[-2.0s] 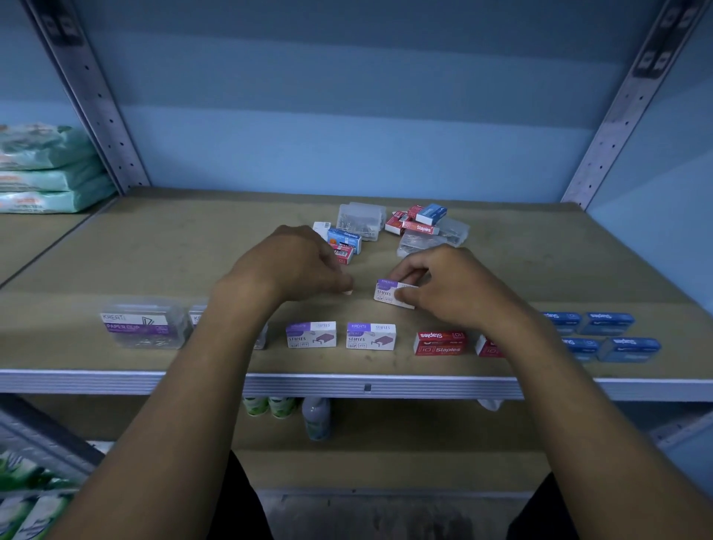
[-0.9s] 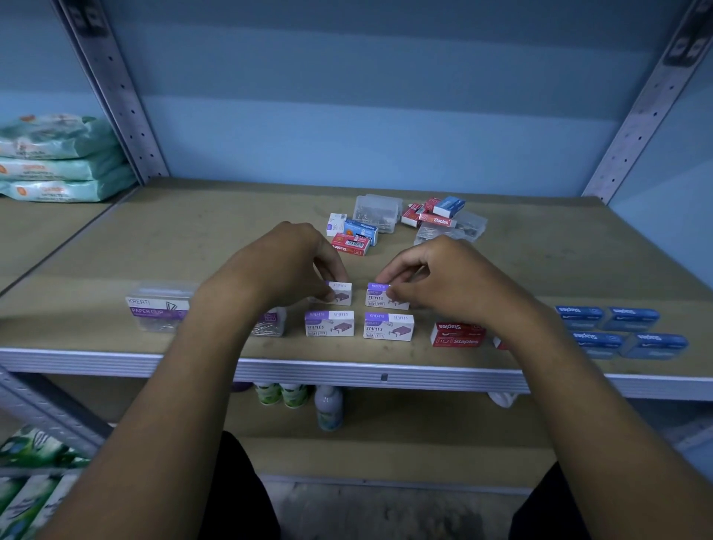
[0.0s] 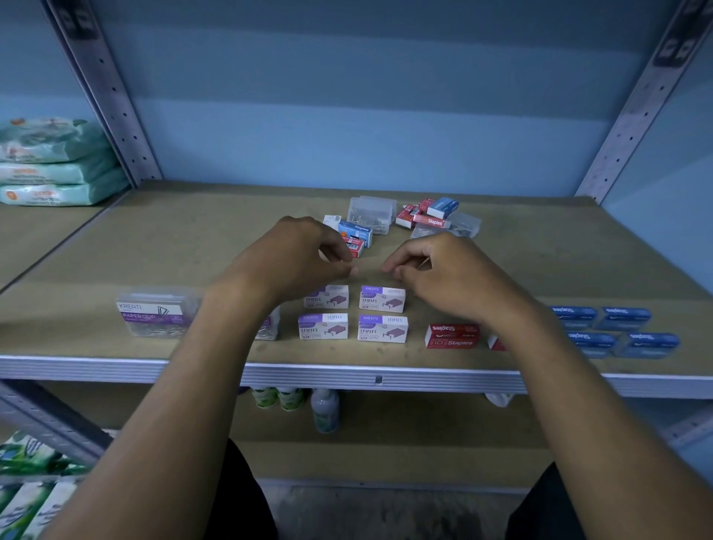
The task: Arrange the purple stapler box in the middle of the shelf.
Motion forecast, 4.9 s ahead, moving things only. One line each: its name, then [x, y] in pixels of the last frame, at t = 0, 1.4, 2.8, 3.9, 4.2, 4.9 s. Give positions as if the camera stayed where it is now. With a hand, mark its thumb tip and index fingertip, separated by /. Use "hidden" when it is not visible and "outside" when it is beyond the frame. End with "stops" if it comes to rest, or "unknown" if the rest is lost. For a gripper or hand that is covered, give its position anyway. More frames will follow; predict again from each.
clear paperclip box: [370, 217] [383, 214] [382, 264] [307, 235] [240, 243] [179, 270]
clear paperclip box: [432, 233] [433, 237] [453, 256] [409, 250] [333, 249] [246, 272]
left hand: [353, 267]/[351, 262] [388, 234]/[390, 203] [402, 236]/[375, 258] [307, 229]/[321, 212] [243, 238]/[256, 219] [179, 265]/[195, 247]
right hand: [402, 264]/[383, 269] [446, 253]/[434, 231] [477, 240]/[460, 254] [415, 246]/[409, 223] [343, 244]/[332, 221] [256, 267]/[243, 246]

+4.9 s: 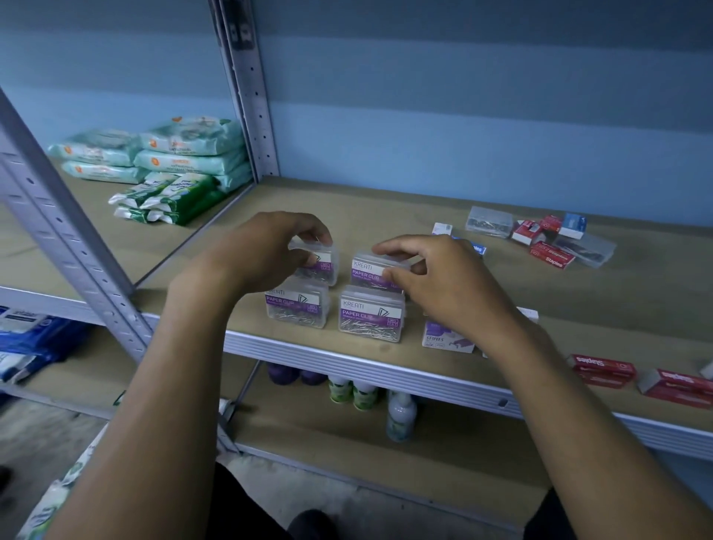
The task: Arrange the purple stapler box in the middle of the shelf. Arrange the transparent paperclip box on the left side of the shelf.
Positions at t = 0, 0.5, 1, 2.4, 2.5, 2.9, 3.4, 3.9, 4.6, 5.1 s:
red staple box: [459, 258] [459, 258] [459, 258] [471, 277] [472, 277] [471, 274] [470, 274] [470, 274] [567, 302] [590, 330]
red staple box: [551, 255] [551, 255] hidden [551, 271] [552, 271] [554, 279] [553, 284] [554, 286] [645, 318] [669, 344]
left hand: [314, 258]/[329, 243] [309, 269]/[324, 246] [415, 234]/[416, 218] [482, 283]/[492, 268] [484, 276]/[495, 267] [485, 255]/[495, 257] [480, 259]/[490, 255] [477, 260]/[492, 255] [585, 298]/[600, 291] [611, 327]/[621, 321]
right hand: [386, 269]/[375, 247] [384, 263]/[378, 247] [498, 252]/[479, 242] [563, 274]/[559, 279] [562, 275]/[565, 281] [558, 292]/[552, 264] [564, 275]/[557, 258] [565, 277]/[557, 273] [658, 318]/[650, 307] [678, 341]/[678, 332]

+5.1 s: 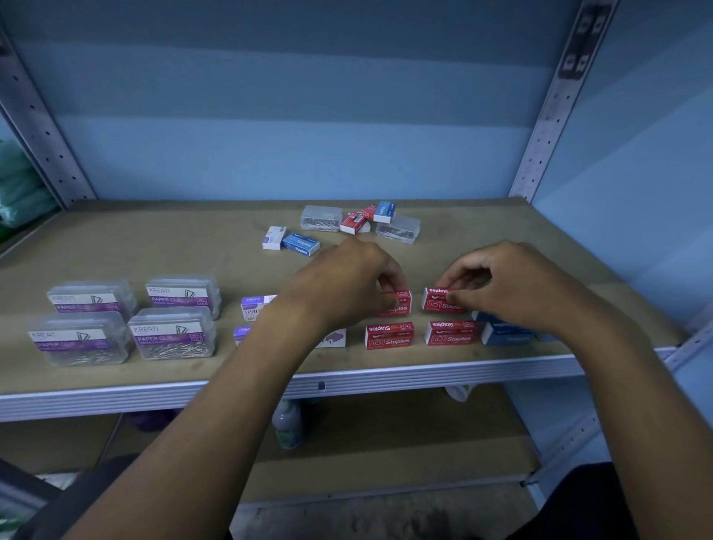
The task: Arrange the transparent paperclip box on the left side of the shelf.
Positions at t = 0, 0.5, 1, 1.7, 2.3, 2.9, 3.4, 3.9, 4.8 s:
blue staple box: [301, 243] [301, 243] [305, 243] [309, 244] [316, 237] [314, 255] [313, 269] [310, 273] [403, 267]
blue staple box: [384, 212] [384, 212] [384, 212] [385, 211] [371, 214] [371, 247] [369, 264] [371, 266] [462, 260]
left hand: [396, 296]/[405, 289] [408, 296]/[407, 287] [345, 264]/[341, 233] [306, 254]/[321, 235] [323, 248]/[326, 227] [317, 264]/[331, 242] [320, 273]/[335, 257] [324, 255]/[328, 253] [413, 259]/[416, 252]
right hand: [444, 296]/[439, 290] [438, 295]/[432, 285] [398, 250]/[392, 225] [381, 224]/[383, 191] [368, 232]/[368, 201] [377, 263]/[354, 237] [375, 268]/[349, 246] [373, 251]/[360, 249] [468, 255]/[453, 250]

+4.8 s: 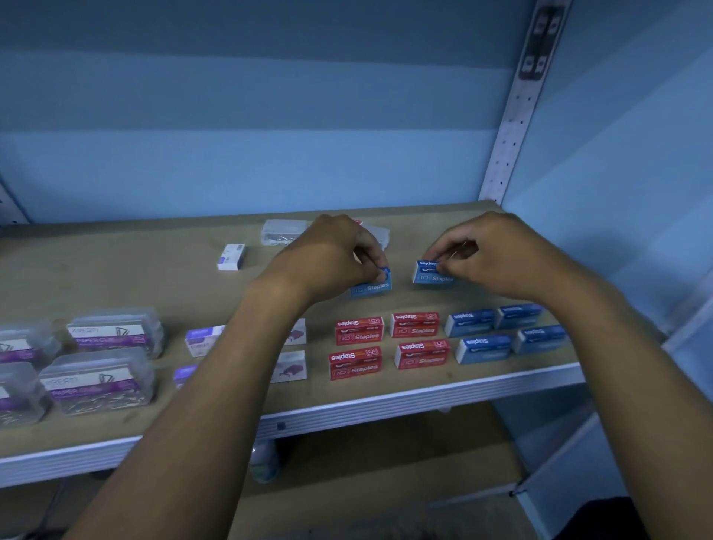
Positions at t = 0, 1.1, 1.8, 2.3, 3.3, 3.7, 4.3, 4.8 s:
blue staple box: [371, 283] [457, 300] [455, 300] [455, 300] [455, 300] [455, 300] hidden hidden
blue staple box: [433, 273] [518, 294] [507, 291] stops
red staple box: [319, 235] [319, 235] [319, 235] [319, 235] [323, 231] [308, 239] [296, 289] [297, 293]
red staple box: [343, 224] [343, 224] [343, 224] [343, 224] [346, 224] [350, 224] [355, 274] [358, 289]
left hand: [381, 274]/[384, 267] [475, 297]/[474, 286] [379, 257]/[378, 261] [328, 239]/[315, 215] [327, 240]/[317, 233] [305, 231]/[306, 235] [281, 280]/[297, 276] [283, 286]/[297, 278]
right hand: [440, 266]/[423, 262] [514, 292]/[501, 287] [443, 256]/[427, 255] [380, 238]/[370, 213] [346, 229]/[355, 230] [353, 234]/[354, 218] [355, 284]/[354, 268] [359, 298]/[361, 278]

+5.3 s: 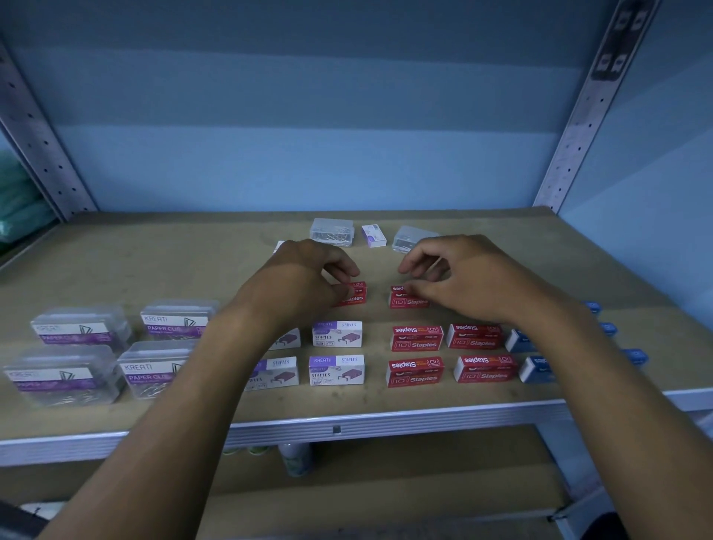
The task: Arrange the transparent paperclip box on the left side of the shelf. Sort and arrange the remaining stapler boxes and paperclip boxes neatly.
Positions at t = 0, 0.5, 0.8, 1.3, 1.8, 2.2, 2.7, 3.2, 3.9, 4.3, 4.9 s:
red staple box: [349, 294] [349, 294] [377, 291] [412, 303] [416, 309] [415, 309] [409, 312] stops
red staple box: [410, 296] [415, 296] [437, 291] [465, 302] [466, 308] stops
purple and white staple box: [280, 246] [280, 246] [280, 246] [280, 246] [280, 246] [280, 246] [280, 246] hidden hidden hidden [318, 256]
purple and white staple box: [373, 235] [373, 235] [373, 235] [373, 235] [373, 235] [373, 235] [373, 235] [373, 235] [373, 233] [372, 233] [379, 249]
left hand: [347, 286]/[358, 274] [348, 286]/[362, 275] [379, 284]/[390, 275] [414, 298]/[427, 293] [418, 304]/[432, 301] [418, 305]/[431, 300] [410, 285]/[410, 289] [339, 254]/[330, 242] [320, 257]/[303, 239] [297, 254]/[303, 251] [320, 268]/[329, 256]
right hand: [405, 288]/[401, 273] [417, 291]/[399, 284] [441, 285]/[422, 276] [470, 296]/[453, 288] [469, 302]/[453, 294] [469, 303]/[451, 294] [446, 283]/[437, 282] [386, 265]/[375, 242] [366, 246]/[365, 215] [365, 248]/[365, 231] [387, 260]/[371, 241]

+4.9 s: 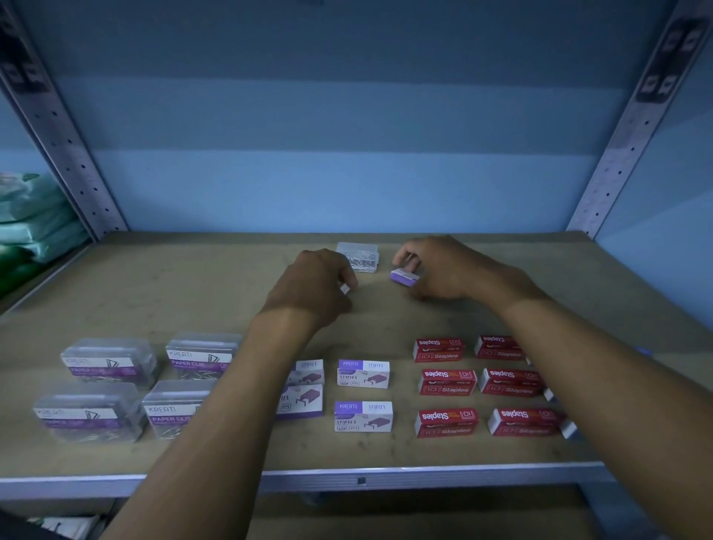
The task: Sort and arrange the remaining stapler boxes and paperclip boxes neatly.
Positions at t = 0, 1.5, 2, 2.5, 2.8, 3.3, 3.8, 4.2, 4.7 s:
purple and white staple box: [343, 287] [351, 314] [352, 315] [348, 313] [333, 317] [312, 338] stops
purple and white staple box: [404, 277] [420, 298] [424, 311] [423, 310] [403, 313] [369, 334] [366, 340] stops
left hand: [344, 297]/[354, 286] [346, 320]/[359, 304] [349, 316]/[359, 300] [340, 309]/[357, 297] [324, 314]/[342, 303] [303, 334]/[323, 328] [307, 330]/[327, 309] [339, 305]/[351, 270] [370, 287]/[370, 237]
right hand: [413, 290]/[397, 268] [421, 301]/[406, 267] [428, 308]/[412, 290] [427, 307]/[413, 297] [406, 309]/[392, 301] [371, 330]/[356, 324] [372, 324]/[357, 317] [407, 289]/[392, 279] [430, 296]/[431, 253]

